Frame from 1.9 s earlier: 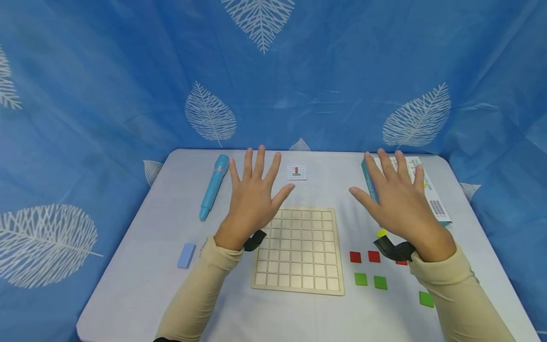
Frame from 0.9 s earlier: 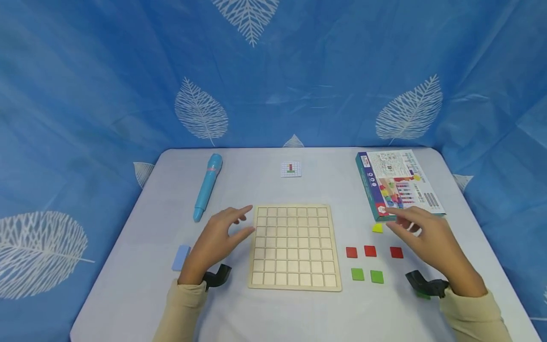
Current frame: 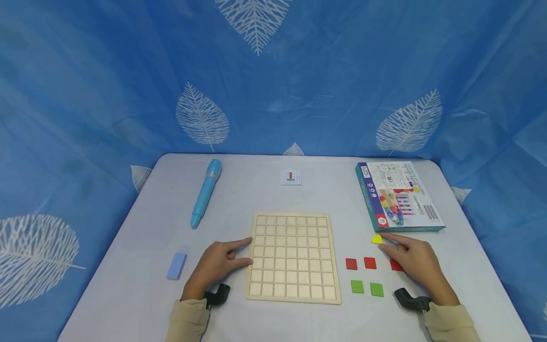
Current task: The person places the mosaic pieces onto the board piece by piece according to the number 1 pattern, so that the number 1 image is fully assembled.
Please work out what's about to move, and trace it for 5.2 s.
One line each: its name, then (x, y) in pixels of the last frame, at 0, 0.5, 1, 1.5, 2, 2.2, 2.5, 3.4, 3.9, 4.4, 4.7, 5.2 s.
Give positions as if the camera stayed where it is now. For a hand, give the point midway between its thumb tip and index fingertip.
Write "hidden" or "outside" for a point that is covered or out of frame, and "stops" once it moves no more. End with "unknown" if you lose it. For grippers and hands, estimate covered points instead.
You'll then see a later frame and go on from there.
yellow mosaic tile: (377, 239) (377, 239) (377, 239) (368, 234) (332, 226) (319, 227) (304, 229) (282, 230) stops
right hand: (385, 242) (385, 242) (385, 242) (377, 236) (339, 228) (325, 228) (309, 229) (286, 230) (285, 232) (285, 232) (285, 231) (294, 232)

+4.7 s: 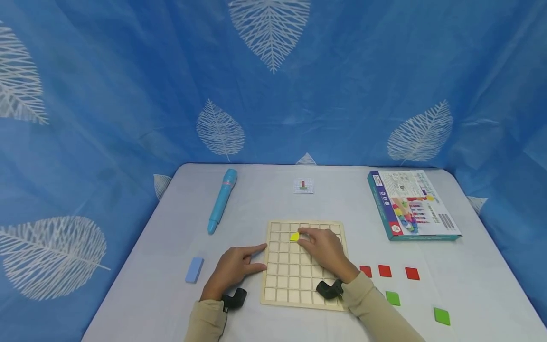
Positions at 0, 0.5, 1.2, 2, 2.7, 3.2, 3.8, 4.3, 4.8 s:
red square tile: (366, 272) hidden hidden (365, 273) (366, 271) (359, 257) (338, 249) (322, 242) (310, 239)
right hand: (299, 237) (308, 238) (342, 254) (370, 274) (371, 273) (365, 259) (342, 250) (326, 244) (314, 240)

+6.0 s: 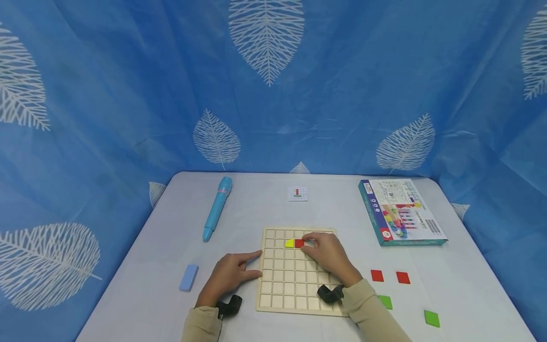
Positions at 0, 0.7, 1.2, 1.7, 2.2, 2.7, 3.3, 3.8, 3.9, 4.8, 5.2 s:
red square tile: (377, 276) (377, 276) (377, 276) (378, 275) (377, 276) (377, 275) (372, 268) (357, 256) (352, 251) (314, 250) (307, 251)
right hand: (304, 245) (344, 243) (381, 262) (387, 277) (385, 280) (385, 280) (378, 272) (363, 260) (359, 255) (320, 251) (311, 253)

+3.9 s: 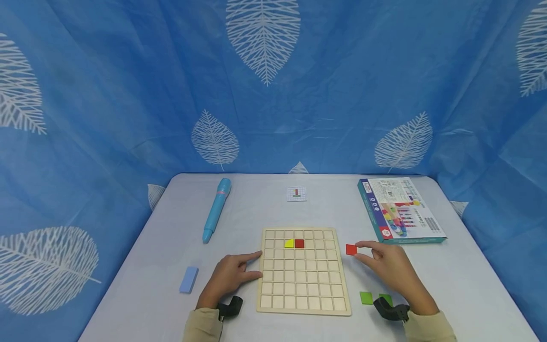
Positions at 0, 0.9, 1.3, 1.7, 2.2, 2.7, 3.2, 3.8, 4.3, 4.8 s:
red square tile: (351, 250) (313, 248) (306, 251) (301, 251) stops
right hand: (358, 254) (318, 250) (310, 252) (306, 253) (304, 255) (305, 254) (317, 249) (362, 253) (399, 271) (407, 277)

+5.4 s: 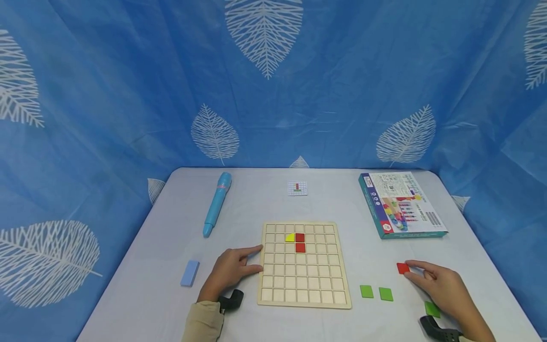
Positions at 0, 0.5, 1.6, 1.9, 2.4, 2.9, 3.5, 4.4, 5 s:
red square tile: (403, 268) (401, 267) (341, 260) (330, 259) (311, 259) (303, 259) stops
right hand: (411, 270) (409, 269) (345, 263) (333, 262) (313, 262) (305, 260) (303, 260) (337, 260) (391, 273)

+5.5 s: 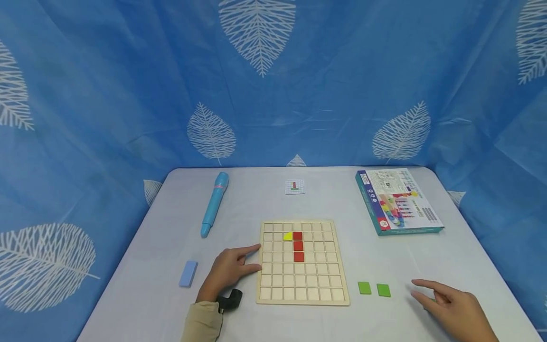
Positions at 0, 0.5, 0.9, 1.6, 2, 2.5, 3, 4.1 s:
green square tile: hidden (430, 304) (429, 304) (420, 295) (400, 281) (363, 271) (338, 268) (294, 269)
right hand: (416, 290) (431, 305) (432, 306) (423, 296) (401, 284) (364, 274) (338, 271) (293, 270)

